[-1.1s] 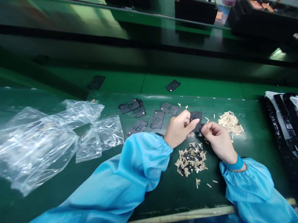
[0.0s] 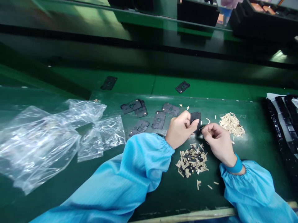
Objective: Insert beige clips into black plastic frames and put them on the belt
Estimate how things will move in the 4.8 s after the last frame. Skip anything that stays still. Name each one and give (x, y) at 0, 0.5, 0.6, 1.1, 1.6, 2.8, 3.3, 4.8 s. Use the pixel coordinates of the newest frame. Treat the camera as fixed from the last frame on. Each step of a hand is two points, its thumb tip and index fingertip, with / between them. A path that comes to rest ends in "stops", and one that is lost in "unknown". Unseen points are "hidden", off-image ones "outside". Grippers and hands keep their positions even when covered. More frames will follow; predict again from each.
left hand: (198, 121)/(188, 126) (198, 121)/(188, 126) (199, 121)/(188, 126) (199, 121)/(188, 126) (199, 120)/(188, 125) (199, 121)/(188, 125) (202, 120)/(191, 125) (199, 118)/(190, 112)
right hand: (201, 132)/(203, 134) (200, 131)/(202, 134) (200, 131)/(202, 134) (201, 130)/(203, 133) (201, 130)/(203, 133) (200, 131)/(204, 134) (204, 129)/(205, 134) (209, 128)/(207, 127)

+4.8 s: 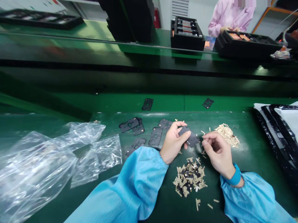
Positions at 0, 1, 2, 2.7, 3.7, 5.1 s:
black plastic frame: (189, 136) (189, 136) (190, 137) (188, 137) (196, 110) (212, 100)
left hand: (193, 131)/(185, 126) (193, 132)/(186, 126) (195, 132)/(184, 128) (195, 132)/(186, 127) (181, 121)/(182, 122) (197, 139)/(201, 135)
right hand: (204, 141)/(202, 139) (202, 146)/(200, 146) (197, 147)/(201, 136) (196, 148)/(198, 133) (204, 136)/(201, 130) (202, 136)/(203, 139)

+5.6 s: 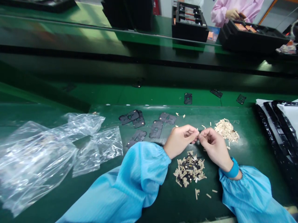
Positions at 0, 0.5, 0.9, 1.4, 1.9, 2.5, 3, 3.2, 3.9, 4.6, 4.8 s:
black plastic frame: (138, 84) (138, 84) (138, 84) (138, 84) (138, 84) (138, 84) (138, 84) (138, 84) (138, 84) (175, 87) (180, 88)
small black and beige clip: (198, 136) (199, 136) (199, 136) (199, 136) (200, 134) (199, 134) (205, 130) (205, 132) (198, 142) (200, 135) (201, 135)
left hand: (199, 134)/(198, 135) (197, 134)/(200, 136) (195, 137)/(199, 140) (195, 137)/(198, 140) (191, 132)/(196, 130) (197, 133)/(196, 136) (198, 134)/(197, 136) (198, 142)/(195, 139) (201, 153)/(197, 142) (171, 89)/(172, 87) (175, 92)/(177, 91)
right hand: (198, 136)/(200, 138) (200, 135)/(201, 138) (200, 139)/(201, 140) (199, 139)/(201, 141) (201, 135)/(203, 138) (201, 138)/(200, 137) (211, 129)/(209, 133) (206, 131)/(207, 133) (201, 152)/(204, 154) (205, 137)/(206, 142) (205, 136)/(205, 140)

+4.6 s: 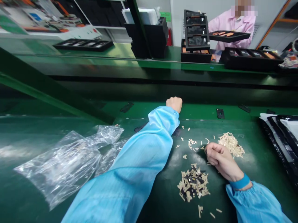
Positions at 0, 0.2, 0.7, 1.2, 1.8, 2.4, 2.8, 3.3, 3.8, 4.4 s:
black plastic frame: (182, 105) (186, 105) (191, 145) (184, 146) (179, 148) (178, 148) (178, 148) (178, 148) (178, 148) (180, 148)
left hand: (178, 104)/(179, 103) (182, 108)/(184, 106) (198, 138)/(195, 138) (195, 137)/(189, 142) stops
right hand: (207, 150)/(209, 156) (208, 149)/(209, 154) (203, 149)/(207, 152) (199, 157)/(201, 159) (199, 157)/(201, 159) (197, 154)/(200, 158) (197, 153)/(201, 158) (199, 153)/(201, 157) (198, 153)/(202, 158) (196, 154)/(201, 159)

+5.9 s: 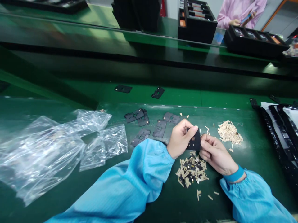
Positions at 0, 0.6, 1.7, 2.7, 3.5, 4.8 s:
black plastic frame: (194, 139) (196, 133) (194, 135) (193, 140) (231, 82) (231, 82)
small black and beige clip: (201, 140) (206, 135) (201, 139) hidden hidden hidden
small black and beige clip: hidden hidden hidden hidden (194, 154) (198, 143)
left hand: (199, 126)/(192, 131) (196, 121)/(190, 124) (195, 122)/(189, 125) (201, 126)/(195, 129) (188, 115)/(192, 120) (198, 127)/(200, 132)
right hand: (201, 140)/(204, 146) (209, 133)/(207, 134) (203, 141)/(202, 143) (200, 140)/(202, 139) (196, 156)/(193, 156) (200, 146)/(203, 148)

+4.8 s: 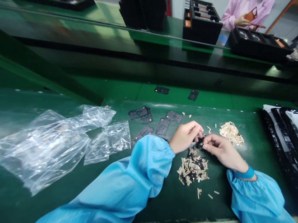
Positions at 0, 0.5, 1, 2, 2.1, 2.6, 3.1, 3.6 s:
small black and beige clip: (200, 142) (202, 142) (203, 139) (204, 136) stops
left hand: (200, 127)/(202, 132) (202, 140)/(200, 145) (202, 148)/(202, 145) (205, 132)/(202, 140) (206, 133)/(202, 138) (203, 135)/(201, 136) stops
right hand: (201, 145)/(204, 148) (204, 143)/(203, 146) (204, 141)/(205, 144) (207, 139)/(203, 138) (206, 141)/(201, 138) (202, 137)/(204, 141) (204, 136)/(206, 140) (205, 136)/(206, 140)

